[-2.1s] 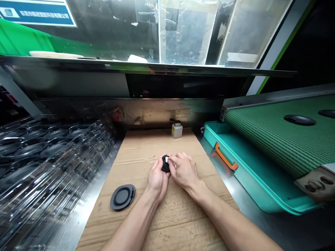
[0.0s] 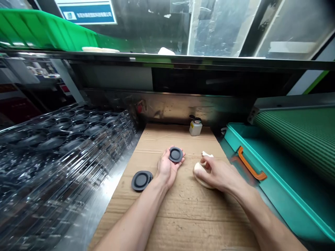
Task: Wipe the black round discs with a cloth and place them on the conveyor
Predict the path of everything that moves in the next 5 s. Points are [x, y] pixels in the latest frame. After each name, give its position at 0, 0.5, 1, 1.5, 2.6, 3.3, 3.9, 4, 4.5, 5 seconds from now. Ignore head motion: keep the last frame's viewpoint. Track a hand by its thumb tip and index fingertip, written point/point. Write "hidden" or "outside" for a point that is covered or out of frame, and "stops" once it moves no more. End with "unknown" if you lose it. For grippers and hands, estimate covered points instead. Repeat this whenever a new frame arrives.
black round disc: [175, 155] [180, 156] [177, 155] [186, 162] [189, 157] [188, 162] [186, 157] [186, 156] [183, 159] [181, 157]
small white cloth: [208, 155] [208, 155] [208, 155] [202, 157] [196, 165] [196, 164] [188, 163] [185, 162] [180, 166] [171, 166]
cream half-round sponge pad: [201, 174] [198, 156] [199, 181] stops
left hand: [170, 149]/[174, 147] [174, 150]/[181, 150] [170, 149]/[178, 149] [181, 151]/[189, 153] [188, 153]/[193, 153] [186, 153]/[193, 153] [183, 152]/[187, 152] [182, 152]/[188, 152] [178, 154]/[183, 156] [172, 151]/[178, 155]
right hand: [199, 167]/[203, 163] [198, 156]/[197, 153] [200, 158]/[200, 162] [205, 160]/[204, 157] [191, 159]/[190, 161] [195, 164]/[195, 168] [188, 166]/[187, 169] [187, 165]/[187, 167] [184, 170]/[183, 172] [178, 172]/[180, 171]

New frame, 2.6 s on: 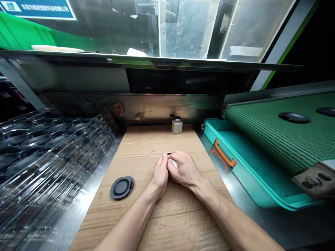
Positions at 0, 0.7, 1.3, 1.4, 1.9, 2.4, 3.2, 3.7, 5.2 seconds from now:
black round disc: [169, 156] [169, 162] [167, 157] [167, 155] [164, 159] [163, 157] [167, 162] [159, 156] [163, 159]
small white cloth: [174, 163] [175, 162] [167, 162] [163, 162] [155, 168] [141, 171] [164, 151] [193, 158] [193, 158]
cream half-round sponge pad: [175, 178] [175, 178] [175, 178] [175, 178] [175, 178] [175, 178] [175, 178] [176, 177] [165, 151]
left hand: [168, 153]/[173, 152] [166, 153]/[173, 151] [163, 152]/[168, 151] [163, 152]/[168, 151] [159, 154]/[164, 156] [153, 152]/[160, 156] [167, 153]/[172, 155] [152, 151]/[158, 150] [160, 151]/[165, 147]
right hand: [172, 157]/[171, 160] [176, 162]/[177, 166] [170, 165]/[170, 168] [169, 164]/[169, 167] [165, 170]/[165, 172] [159, 173]/[162, 171] [172, 154]/[171, 157] [183, 178]/[176, 166] [165, 159]/[166, 146]

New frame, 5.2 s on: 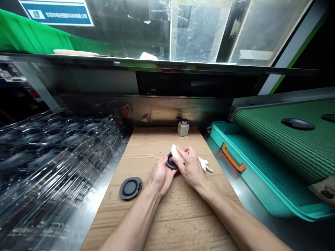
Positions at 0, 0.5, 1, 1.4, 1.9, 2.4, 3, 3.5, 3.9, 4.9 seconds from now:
cream half-round sponge pad: [177, 154] [182, 154] [180, 158] [176, 161] [190, 151] [178, 168] [181, 169] [182, 165] [178, 159] [185, 154]
left hand: [168, 154]/[174, 151] [165, 154]/[169, 151] [173, 155]/[181, 153] [170, 155]/[177, 152] [169, 155]/[175, 154] [171, 155]/[177, 154] [173, 156]/[178, 155] [170, 156]/[176, 154] [169, 156]/[177, 155] [166, 157]/[173, 155]
right hand: [174, 162]/[175, 150] [177, 159]/[181, 148] [179, 157]/[182, 155] [176, 160]/[181, 156] [188, 149]/[190, 147] [177, 164]/[175, 162] [179, 162]/[178, 161] [180, 161]/[179, 161] [178, 159]/[178, 154] [188, 151]/[186, 146]

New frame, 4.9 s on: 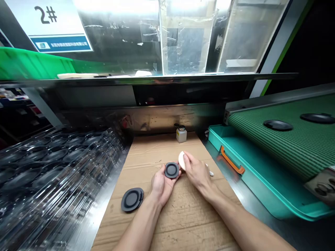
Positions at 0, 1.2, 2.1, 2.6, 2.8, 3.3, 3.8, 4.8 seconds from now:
black round disc: [172, 170] [166, 166] [179, 177] [175, 172] [168, 168] [168, 169] [176, 176] [178, 171]
small white cloth: [209, 171] [209, 171] [209, 171] [209, 171] [209, 171] [195, 165] [179, 169] [191, 170]
cream half-round sponge pad: [183, 160] [185, 164] [185, 172] [183, 192] [190, 186] [193, 195] stops
left hand: [165, 164]/[172, 162] [160, 161]/[165, 159] [176, 165]/[182, 163] [170, 163]/[177, 163] [161, 162]/[169, 160] [161, 161]/[170, 161] [174, 162]/[180, 163] [178, 164]/[183, 162]
right hand: [186, 156]/[184, 152] [188, 159]/[186, 157] [182, 166]/[179, 169] [181, 182]/[177, 186] [186, 180]/[182, 183] [193, 164]/[193, 163] [177, 168]/[177, 172] [182, 168]/[181, 172]

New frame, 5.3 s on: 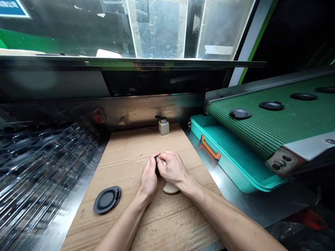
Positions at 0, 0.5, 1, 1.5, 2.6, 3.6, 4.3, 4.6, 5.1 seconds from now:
black round disc: [157, 165] [156, 167] [156, 166] [151, 165] [157, 170] [160, 168] [149, 163] stops
small white cloth: [163, 162] [156, 159] [164, 154] [171, 158] [154, 164] [158, 161] [182, 152] stops
cream half-round sponge pad: [171, 188] [171, 188] [171, 188] [171, 188] [171, 188] [171, 188] [169, 187] [164, 162] [153, 151]
left hand: [153, 159]/[160, 154] [154, 159]/[159, 155] [150, 157]/[159, 157] [144, 157]/[154, 158] [154, 158]/[162, 158] [159, 159]/[163, 158] [143, 156]/[154, 156] stops
right hand: [158, 162]/[157, 166] [157, 162]/[155, 166] [164, 153]/[161, 156] [170, 161]/[171, 157] [159, 163]/[157, 164] [161, 162]/[160, 165] [175, 193]/[167, 183] [166, 169]/[165, 163] [156, 160]/[158, 152]

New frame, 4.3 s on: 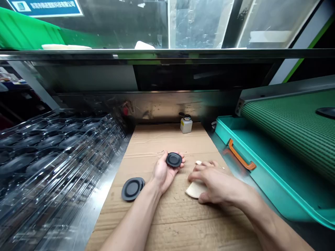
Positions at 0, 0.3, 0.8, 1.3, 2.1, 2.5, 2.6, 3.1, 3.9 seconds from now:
cream half-round sponge pad: [197, 189] [193, 162] [182, 148] [182, 149] [196, 147] [184, 159] [180, 160] [196, 151] [196, 149]
left hand: [168, 151]/[178, 153] [168, 150]/[177, 151] [170, 151]/[178, 150] [172, 152]/[179, 150] [171, 151]/[178, 150] [174, 152]/[181, 150] [174, 152]/[182, 150] [170, 152]/[177, 152] [184, 165]/[166, 143]
right hand: [200, 196]/[192, 184] [193, 169]/[192, 162] [183, 158]/[184, 150] [178, 164]/[175, 154] [192, 152]/[194, 143] [182, 166]/[179, 154] [181, 169]/[177, 159] [192, 158]/[189, 147] [194, 155]/[194, 143]

